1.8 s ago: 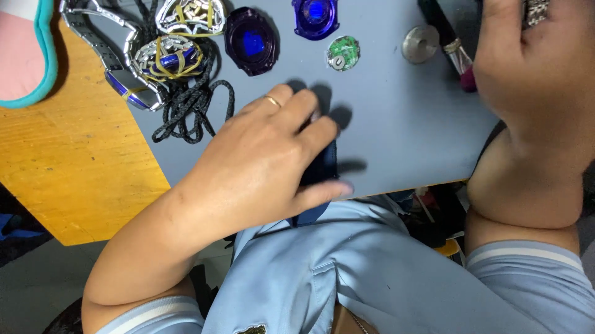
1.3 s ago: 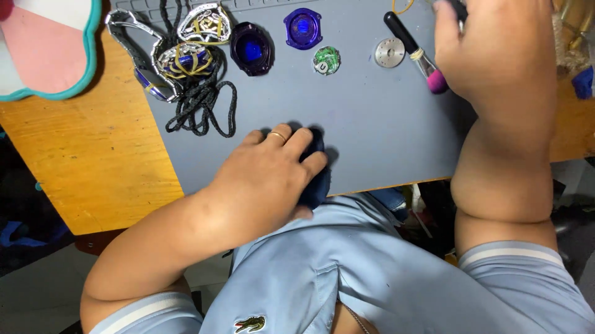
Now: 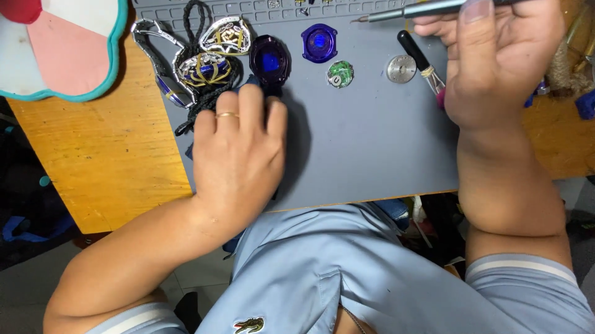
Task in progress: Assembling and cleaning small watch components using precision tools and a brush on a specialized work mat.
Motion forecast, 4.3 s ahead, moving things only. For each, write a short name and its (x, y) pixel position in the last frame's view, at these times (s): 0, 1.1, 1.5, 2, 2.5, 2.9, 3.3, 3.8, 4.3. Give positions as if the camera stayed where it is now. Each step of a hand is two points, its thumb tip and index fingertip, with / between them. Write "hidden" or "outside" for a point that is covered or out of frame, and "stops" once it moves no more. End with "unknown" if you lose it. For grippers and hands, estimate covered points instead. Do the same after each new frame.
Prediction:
dark blue cloth: (244, 93) (226, 132) stops
dark gray precision screwdriver: (446, 7) (451, 47) (448, 55) (452, 74) (450, 73) (449, 68) (449, 72) (449, 82) (449, 79)
left hand: (263, 121)/(265, 124) (330, 78)/(334, 64) (332, 78)/(331, 68) (334, 80)/(334, 73) (331, 79)/(332, 72) (330, 77)/(330, 70) (328, 75)/(329, 71) (328, 76)/(328, 69) (342, 94)/(320, 36)
right hand: outside (475, 26)/(467, 23) (479, 36)/(472, 29) (491, 58)/(482, 44) (486, 63)/(480, 46) (483, 53)/(479, 43) (484, 58)/(472, 50) (474, 68)/(477, 61) (475, 64)/(479, 57)

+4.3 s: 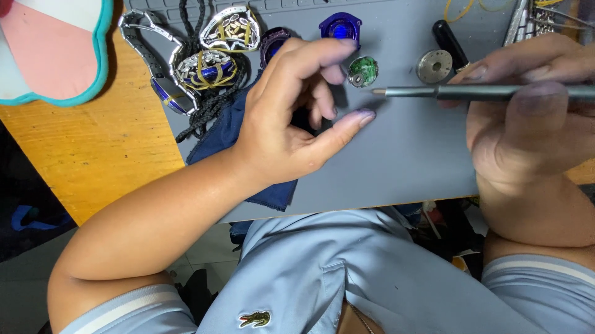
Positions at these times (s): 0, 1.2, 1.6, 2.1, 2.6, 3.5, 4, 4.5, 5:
dark gray precision screwdriver: (493, 93) (496, 108) (476, 109) (460, 111) (457, 111) (455, 110) (453, 83) (450, 84) (457, 86)
round green watch movement: (363, 71) (365, 78) (365, 75) (366, 74) (366, 74) (366, 73) (366, 78) stops
left hand: (366, 114)/(344, 49) (360, 99)/(364, 76) (333, 110)/(365, 84) (333, 110)/(365, 83) (328, 110)/(365, 84) (331, 106)/(364, 82) (344, 110)/(367, 88) (340, 115)/(364, 91) (341, 111)/(362, 87)
right hand: (537, 89)/(540, 77) (458, 95)/(502, 93) (439, 113)/(483, 95) (420, 116)/(460, 99) (417, 115)/(452, 98) (413, 119)/(452, 94) (403, 83)/(414, 77) (399, 86)/(417, 77) (410, 87)/(419, 78)

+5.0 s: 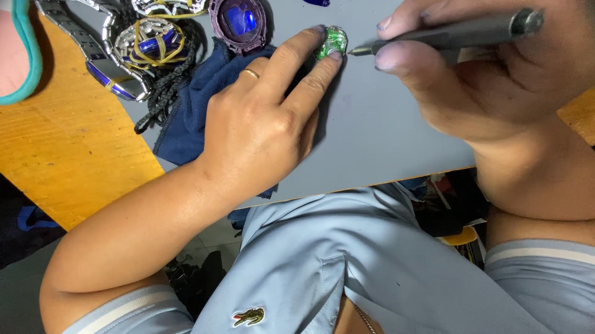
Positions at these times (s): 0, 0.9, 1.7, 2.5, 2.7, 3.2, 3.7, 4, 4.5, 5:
dark gray precision screwdriver: (446, 36) (440, 42) (413, 62) (406, 85) (402, 90) (408, 89) (402, 93) (496, 30) hidden hidden
round green watch movement: (332, 42) (333, 42) (335, 42) (332, 49) (331, 51) (333, 49) (332, 49) (333, 49) (329, 56) (328, 53)
left hand: (312, 83)/(333, 51) (313, 84)/(333, 52) (316, 85)/(334, 53) (311, 103)/(332, 66) (312, 104)/(332, 65) (310, 107)/(333, 66) (309, 104)/(331, 66) (308, 104)/(333, 66) (307, 106)/(324, 64) (309, 96)/(299, 33)
right hand: (385, 44)/(399, 30) (379, 50)/(411, 32) (363, 87)/(382, 40) (388, 99)/(428, 36) (365, 103)/(402, 73) (383, 100)/(430, 51) (376, 101)/(389, 79) (518, 40)/outside unknown

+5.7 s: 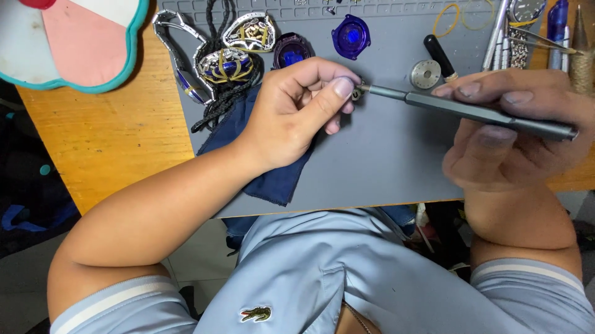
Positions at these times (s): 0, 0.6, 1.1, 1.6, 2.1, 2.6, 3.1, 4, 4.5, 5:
dark gray precision screwdriver: (470, 111) (465, 119) (460, 131) (455, 137) (448, 139) (439, 141) (453, 125) (475, 89) (475, 102) (470, 101)
left hand: (345, 87)/(356, 87) (346, 80)/(350, 100) (341, 79)/(356, 92) (342, 79)/(359, 90) (339, 75)/(358, 79) (337, 73)/(357, 77) (362, 115)/(357, 134) (357, 102)/(355, 73) (359, 96)/(364, 76) (357, 102)/(361, 72)
right hand: (498, 123)/(523, 109) (488, 126)/(511, 116) (487, 149)/(512, 138) (463, 147)/(502, 143) (449, 146)/(483, 144) (439, 164)/(469, 151) (452, 142)/(495, 131) (476, 93)/(505, 85) (472, 101)/(488, 83) (469, 100)/(483, 85)

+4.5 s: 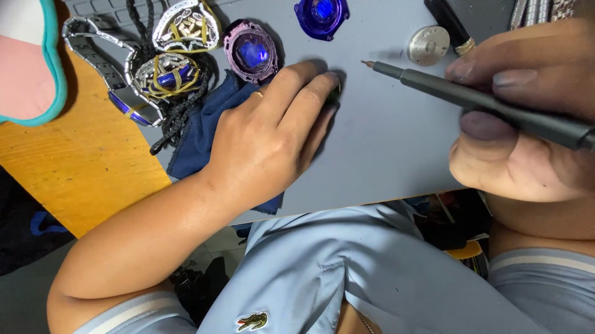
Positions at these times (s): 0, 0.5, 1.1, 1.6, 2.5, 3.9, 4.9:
dark gray precision screwdriver: (483, 104) (477, 103) (469, 101) (467, 98) (453, 100) (465, 68) (446, 115)
left hand: (327, 101)/(330, 73) (329, 104)/(329, 65) (332, 106)/(328, 67) (333, 102)/(329, 75) (332, 97)/(325, 71) (331, 99)/(324, 85) (331, 99)/(317, 78)
right hand: (480, 99)/(504, 78) (475, 99)/(496, 81) (476, 98)/(495, 75) (465, 101)/(496, 72) (447, 97)/(466, 79) (498, 69)/(507, 44) (428, 108)/(461, 93)

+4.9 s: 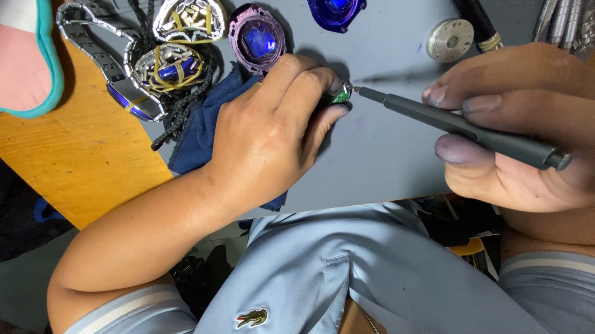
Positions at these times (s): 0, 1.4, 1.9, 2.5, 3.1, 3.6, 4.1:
dark gray precision screwdriver: (465, 128) (427, 140) (437, 110) (411, 129) (397, 137) (394, 144) (397, 138)
round green watch movement: (340, 92) (335, 90) (333, 93) (332, 102) (329, 105) stops
left hand: (341, 103)/(327, 80) (342, 105)/(328, 69) (341, 107)/(329, 65) (339, 116)/(333, 82) (334, 120)/(328, 88) (334, 119)/(326, 90) (332, 121)/(325, 93)
right hand: (445, 118)/(484, 106) (407, 166)/(447, 136) (423, 133)/(417, 77) (373, 145)/(408, 121) (416, 152)/(426, 93) (389, 157)/(397, 129) (373, 154)/(409, 124)

